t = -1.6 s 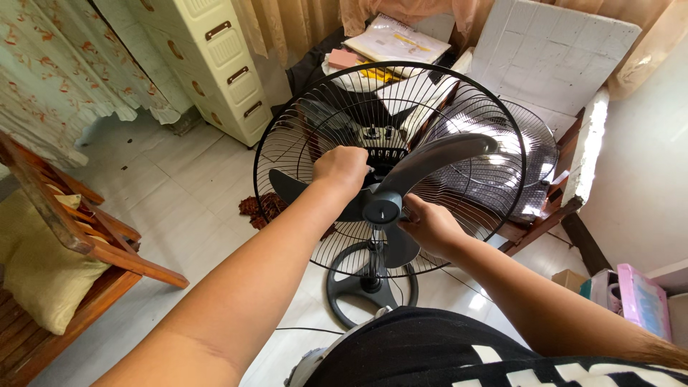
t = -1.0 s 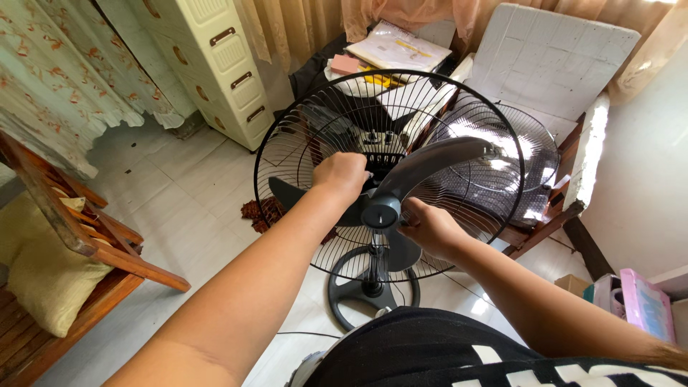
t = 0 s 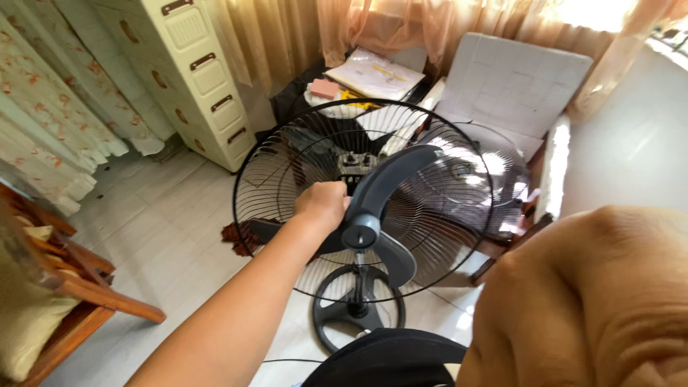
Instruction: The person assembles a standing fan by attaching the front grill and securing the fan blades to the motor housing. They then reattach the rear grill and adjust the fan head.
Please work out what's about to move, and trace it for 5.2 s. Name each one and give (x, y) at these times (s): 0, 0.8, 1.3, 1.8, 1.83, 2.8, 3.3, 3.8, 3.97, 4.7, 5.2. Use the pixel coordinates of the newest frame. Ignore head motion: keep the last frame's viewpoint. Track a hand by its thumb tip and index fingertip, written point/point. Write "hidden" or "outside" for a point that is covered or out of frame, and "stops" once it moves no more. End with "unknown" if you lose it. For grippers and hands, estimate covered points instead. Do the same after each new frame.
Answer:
black standing fan: (360, 215) (360, 219) (355, 211) (357, 219) (356, 220) (366, 235) (356, 195) (372, 206) (394, 224) (386, 259) (417, 230)
small black blade-locking cap: hidden hidden hidden hidden hidden hidden hidden hidden hidden (523, 94) (521, 288)
left hand: (350, 200)/(342, 201) (341, 180)/(333, 183) (314, 190)/(311, 191) (288, 172)/(275, 163) (292, 177)/(280, 169) (347, 232)/(345, 201) (382, 248)/(382, 206) (397, 268)/(408, 227) (361, 236)/(380, 210) (515, 101)/(511, 78) (403, 148)/(387, 123)
right hand: (411, 207)/(366, 187) (405, 229)/(389, 230) (335, 221)/(384, 211) (357, 223)/(383, 198) (360, 224)/(385, 199) (393, 223)/(405, 193) (413, 216)/(416, 196) (434, 222)/(432, 202) (426, 229)/(426, 186) (523, 89)/(455, 108) (531, 270)/(510, 273)

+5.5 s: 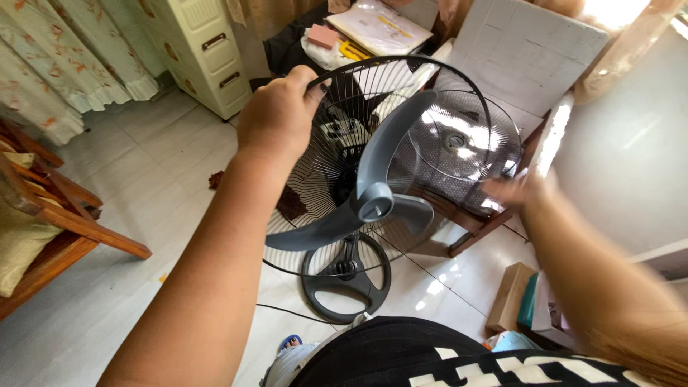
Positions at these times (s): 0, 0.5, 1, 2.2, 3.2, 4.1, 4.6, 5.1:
black standing fan: (360, 188) (365, 184) (355, 193) (329, 178) (280, 153) (243, 183) (209, 219) (213, 217)
small black blade-locking cap: (476, 208) (464, 131) stops
left hand: (323, 83)/(313, 79) (303, 68)/(279, 58) (351, 74)/(310, 60) (238, 62)/(242, 55) (163, 20)/(175, 17) (132, 22)/(148, 33) (67, 63)/(78, 75) (221, 230)/(126, 221)
right hand: (528, 162)/(505, 174) (476, 107)/(442, 125) (436, 142)/(403, 151) (416, 182)/(411, 186) (333, 198)/(336, 201) (277, 220)/(274, 226) (257, 248)/(254, 261) (234, 251)/(228, 260)

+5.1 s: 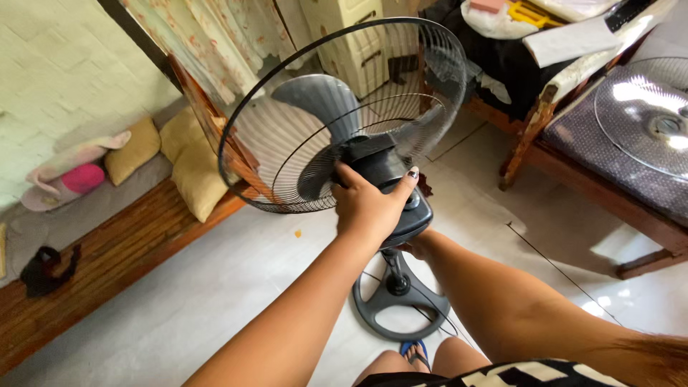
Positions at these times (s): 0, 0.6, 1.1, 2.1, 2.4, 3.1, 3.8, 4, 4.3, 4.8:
black standing fan: (383, 174) (376, 194) (377, 192) (378, 190) (377, 191) (378, 190) (377, 192) (377, 192) (375, 188) (363, 170)
left hand: (415, 178)/(331, 160) (389, 211)/(333, 156) (384, 216)/(329, 164) (383, 218)/(330, 163) (383, 218)/(328, 164) (383, 218)/(328, 162) (382, 218)/(330, 163) (383, 218)/(329, 162) (379, 213)/(327, 159) (364, 193)/(319, 143)
right hand: (386, 214)/(378, 221) (390, 233)/(384, 241) (387, 241)/(382, 242) (391, 241)/(389, 248) (383, 238)/(380, 243) (381, 239)/(380, 243) (388, 239)/(382, 241) (386, 241)/(384, 240) (387, 240)/(383, 243) (382, 219)/(374, 224)

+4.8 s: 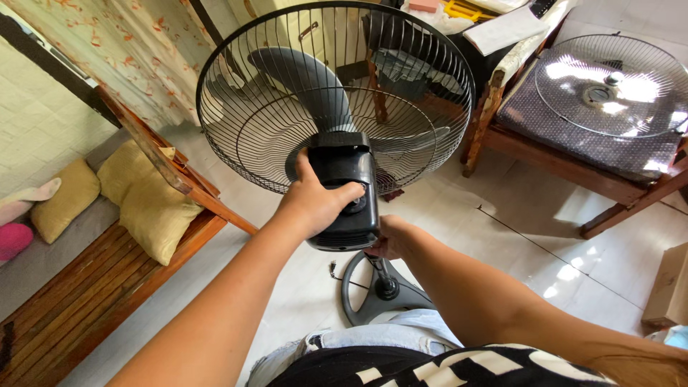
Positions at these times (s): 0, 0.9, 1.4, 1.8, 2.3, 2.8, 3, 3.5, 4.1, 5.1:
black standing fan: (344, 172) (328, 165) (309, 153) (317, 157) (312, 152) (306, 148) (306, 148) (303, 146) (298, 147) (299, 150)
left hand: (358, 192)/(296, 149) (336, 179)/(280, 140) (319, 168)/(269, 134) (316, 169)/(266, 131) (310, 162)/(265, 131) (304, 157)/(259, 129) (303, 159)/(258, 129) (301, 158)/(259, 129) (295, 158)/(256, 128) (293, 160)/(256, 130)
right hand: (368, 221)/(361, 228) (367, 214)/(365, 231) (366, 209)/(357, 228) (358, 210)/(355, 220) (357, 205)/(351, 227) (355, 207)/(352, 215) (351, 209)/(346, 210) (350, 206)/(344, 212) (343, 207)/(350, 217) (353, 206)/(345, 215)

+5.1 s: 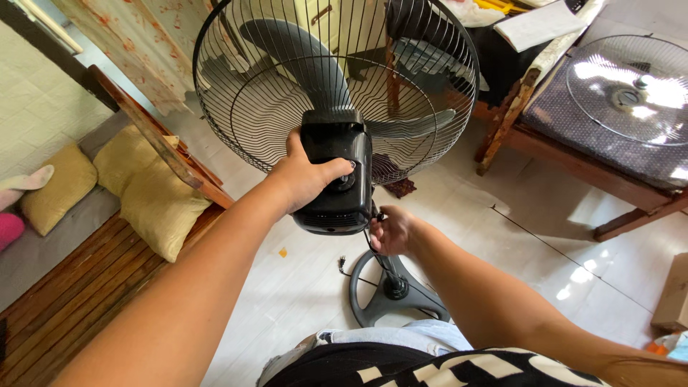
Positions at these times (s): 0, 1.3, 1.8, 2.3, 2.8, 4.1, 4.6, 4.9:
black standing fan: (338, 151) (329, 128) (323, 132) (353, 174) (334, 153) (282, 118) (285, 112) (291, 113)
left hand: (348, 167)/(299, 128) (335, 148)/(292, 125) (327, 152)/(282, 123) (358, 196)/(295, 144) (342, 167)/(282, 128) (279, 111)/(250, 99) (286, 108)/(246, 101) (289, 108)/(247, 100)
right hand: (384, 209)/(378, 219) (377, 196)/(371, 217) (372, 199)/(366, 216) (367, 216)/(363, 225) (359, 198)/(352, 203) (346, 183)/(345, 192) (347, 181)/(337, 191) (352, 174)/(344, 195)

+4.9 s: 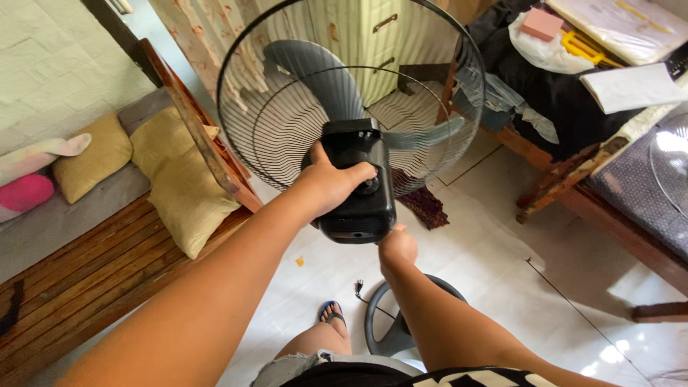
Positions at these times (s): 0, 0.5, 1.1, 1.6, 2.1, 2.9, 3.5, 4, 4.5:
black standing fan: (357, 156) (354, 158) (360, 166) (376, 171) (352, 147) (364, 164) (359, 161) stops
left hand: (372, 173)/(318, 144) (369, 173)/(327, 152) (377, 185)/(323, 156) (397, 194)/(328, 152) (370, 161)/(329, 148) (386, 179)/(327, 150) (382, 170)/(337, 149) stops
right hand: (403, 223)/(388, 241) (407, 220)/(397, 238) (405, 230)/(398, 249) (415, 230)/(405, 250) (403, 215)/(398, 235) (407, 228)/(396, 246) stops

